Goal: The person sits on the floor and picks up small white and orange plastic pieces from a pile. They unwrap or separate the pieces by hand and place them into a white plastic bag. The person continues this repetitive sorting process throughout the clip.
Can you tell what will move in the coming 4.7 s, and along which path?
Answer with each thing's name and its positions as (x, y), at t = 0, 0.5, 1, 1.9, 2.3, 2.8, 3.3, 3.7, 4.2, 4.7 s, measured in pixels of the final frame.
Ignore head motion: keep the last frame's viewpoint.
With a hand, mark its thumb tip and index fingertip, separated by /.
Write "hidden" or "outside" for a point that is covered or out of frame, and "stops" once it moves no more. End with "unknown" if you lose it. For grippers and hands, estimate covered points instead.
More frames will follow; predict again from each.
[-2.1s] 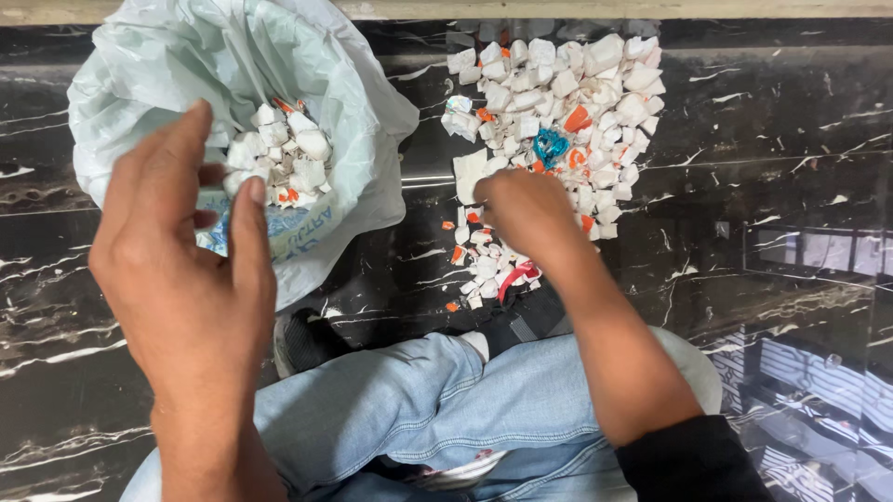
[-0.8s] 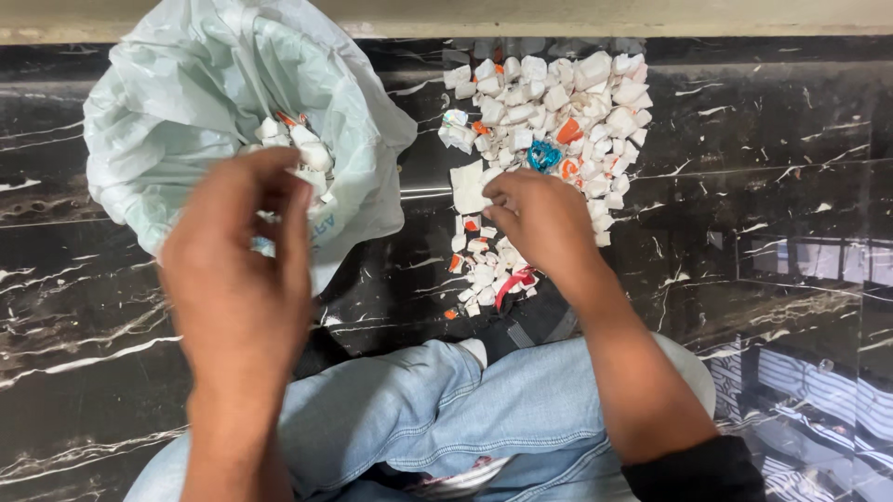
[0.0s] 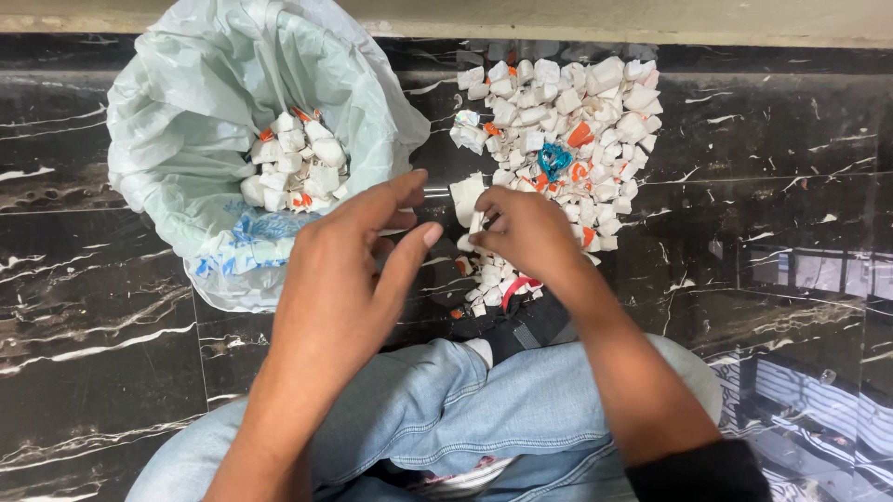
narrow white plastic piece: (477, 223) (442, 237) (243, 183) hidden hidden hidden hidden hidden hidden hidden
white plastic piece: hidden (535, 214) (518, 185) (471, 229) (457, 233) (472, 223) (463, 222) (431, 203) hidden hidden
left hand: (430, 231)/(415, 172) (442, 235)/(456, 224) (230, 187)/(236, 157) (464, 253)/(457, 202) (439, 226)/(439, 218) (466, 239)/(463, 219) (453, 226)/(443, 219) (401, 227)/(404, 219) (258, 170)/(233, 139) (460, 234)/(428, 202)
right hand: (474, 243)/(481, 213) (506, 216)/(511, 207) (512, 193)/(493, 171) (487, 223)/(479, 210) (474, 258)/(461, 215) (485, 222)/(480, 213) (470, 231)/(470, 207) (469, 232)/(474, 210) (469, 219)/(452, 178) (481, 217)/(462, 196)

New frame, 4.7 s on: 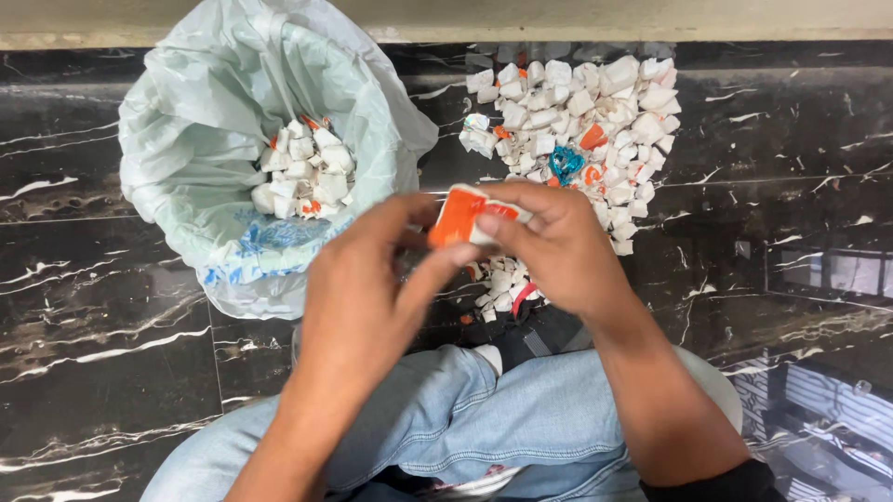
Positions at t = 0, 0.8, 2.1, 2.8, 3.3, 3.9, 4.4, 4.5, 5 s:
large flat white and orange wrapper: (467, 219) (482, 219) (436, 237) (440, 246) (318, 186) (278, 162) (251, 145) stops
small orange and white wrapper: hidden hidden hidden hidden hidden hidden (483, 248) (478, 261) (453, 298)
left hand: (460, 240)/(429, 207) (456, 241)/(467, 216) (441, 240)/(442, 231) (446, 261)/(444, 239) (323, 205)/(316, 162) (306, 208)/(289, 155) (438, 274)/(444, 261) (441, 276)/(448, 270) (452, 298)/(449, 288)
right hand: (486, 221)/(467, 199) (494, 229)/(505, 178) (465, 243)/(458, 228) (465, 245)/(471, 226) (480, 215)/(478, 199) (477, 251)/(472, 252) (481, 269)/(470, 223) (477, 273)/(467, 242) (461, 320)/(451, 298)

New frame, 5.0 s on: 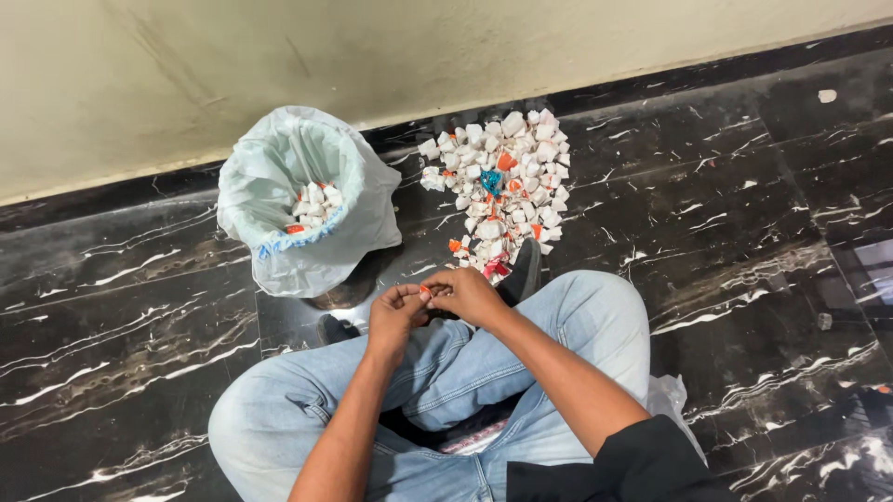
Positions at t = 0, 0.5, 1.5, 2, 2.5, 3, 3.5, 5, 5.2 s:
small orange and white wrapper: (424, 291) (424, 296) (423, 294) (412, 287) (414, 292) (423, 287) (419, 286) (327, 195) (327, 195)
left hand: (424, 293)/(423, 290) (422, 300)/(424, 292) (421, 293)/(421, 288) (410, 286)/(406, 282) (414, 286)/(413, 284) (417, 287)/(418, 285) (417, 287)/(420, 285) (320, 216)/(291, 182) (393, 281)/(384, 268)
right hand: (429, 302)/(422, 288) (428, 305)/(425, 290) (435, 292)/(424, 286) (424, 295)/(415, 285) (424, 290)/(418, 283) (428, 285)/(422, 279) (425, 286)/(416, 279) (429, 301)/(427, 276) (451, 291)/(447, 270)

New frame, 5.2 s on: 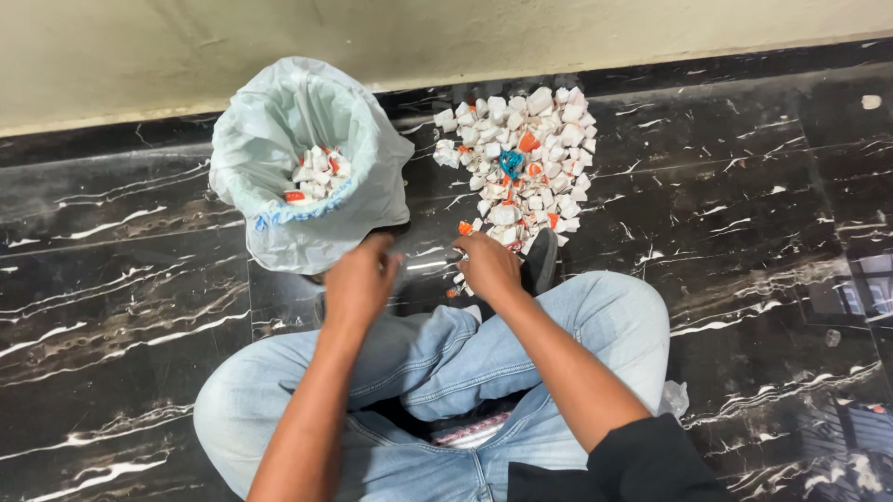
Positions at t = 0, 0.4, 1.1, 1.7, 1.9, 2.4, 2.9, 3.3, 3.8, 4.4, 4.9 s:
small white plastic piece: hidden hidden hidden hidden hidden (443, 253) (431, 253) (450, 238) (428, 257) (423, 257) hidden
left hand: (397, 259)/(388, 244) (416, 291)/(404, 278) (430, 268)/(428, 243) (273, 178)/(196, 126) (347, 215)/(329, 190) (413, 268)/(407, 248) (415, 252)/(433, 253) (428, 266)/(436, 266) (419, 254)/(424, 256) (417, 254)/(422, 260) (325, 213)/(318, 200)
right hand: (459, 267)/(455, 244) (459, 271)/(457, 271) (428, 257)/(428, 263) (463, 287)/(458, 281) (457, 276)/(457, 273) (436, 253)/(436, 245) (436, 256)/(426, 240) (449, 238)/(441, 228) (431, 258)/(425, 249) (428, 258)/(426, 253) (435, 286)/(441, 273)

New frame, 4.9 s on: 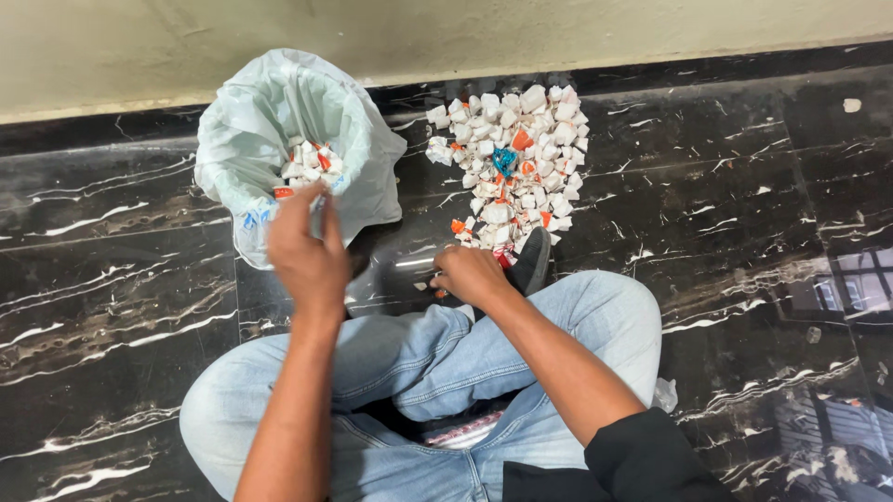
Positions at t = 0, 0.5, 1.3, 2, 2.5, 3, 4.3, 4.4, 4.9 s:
orange and white plastic piece: (458, 226) (458, 226) (458, 226) (458, 226) (458, 226) (446, 236) (424, 256) stops
left hand: (326, 206)/(319, 192) (410, 256)/(402, 250) (420, 256)/(417, 253) (305, 174)/(303, 179) (378, 224)/(370, 213) (418, 289)/(403, 274) (416, 252)/(416, 248) (415, 251)/(415, 248) (412, 245)/(415, 244)
right hand: (433, 283)/(440, 270) (456, 266)/(456, 255) (447, 281)/(451, 267) (464, 265)/(465, 258) (478, 232)/(470, 224) (458, 236)/(455, 236) (426, 250)/(423, 246) (426, 250)/(424, 245) (426, 258)/(418, 245)

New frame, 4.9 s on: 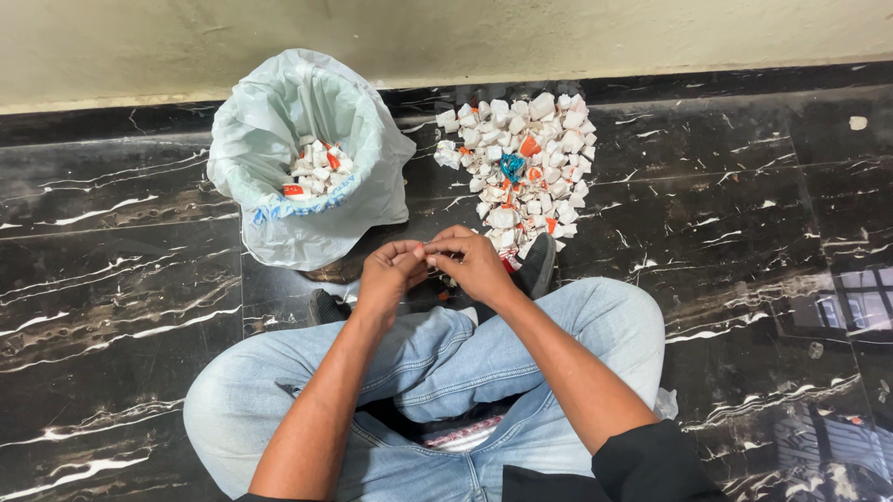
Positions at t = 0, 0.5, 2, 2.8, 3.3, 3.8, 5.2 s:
left hand: (419, 248)/(422, 247) (426, 257)/(431, 255) (423, 248)/(415, 249) (426, 250)/(434, 258) (351, 211)/(349, 208) (337, 217)/(337, 203) (427, 259)/(429, 262)
right hand: (433, 261)/(424, 248) (432, 260)/(429, 249) (434, 252)/(429, 254) (438, 256)/(435, 250) (446, 275)/(437, 263) (444, 274)/(444, 273) (437, 261)/(434, 255)

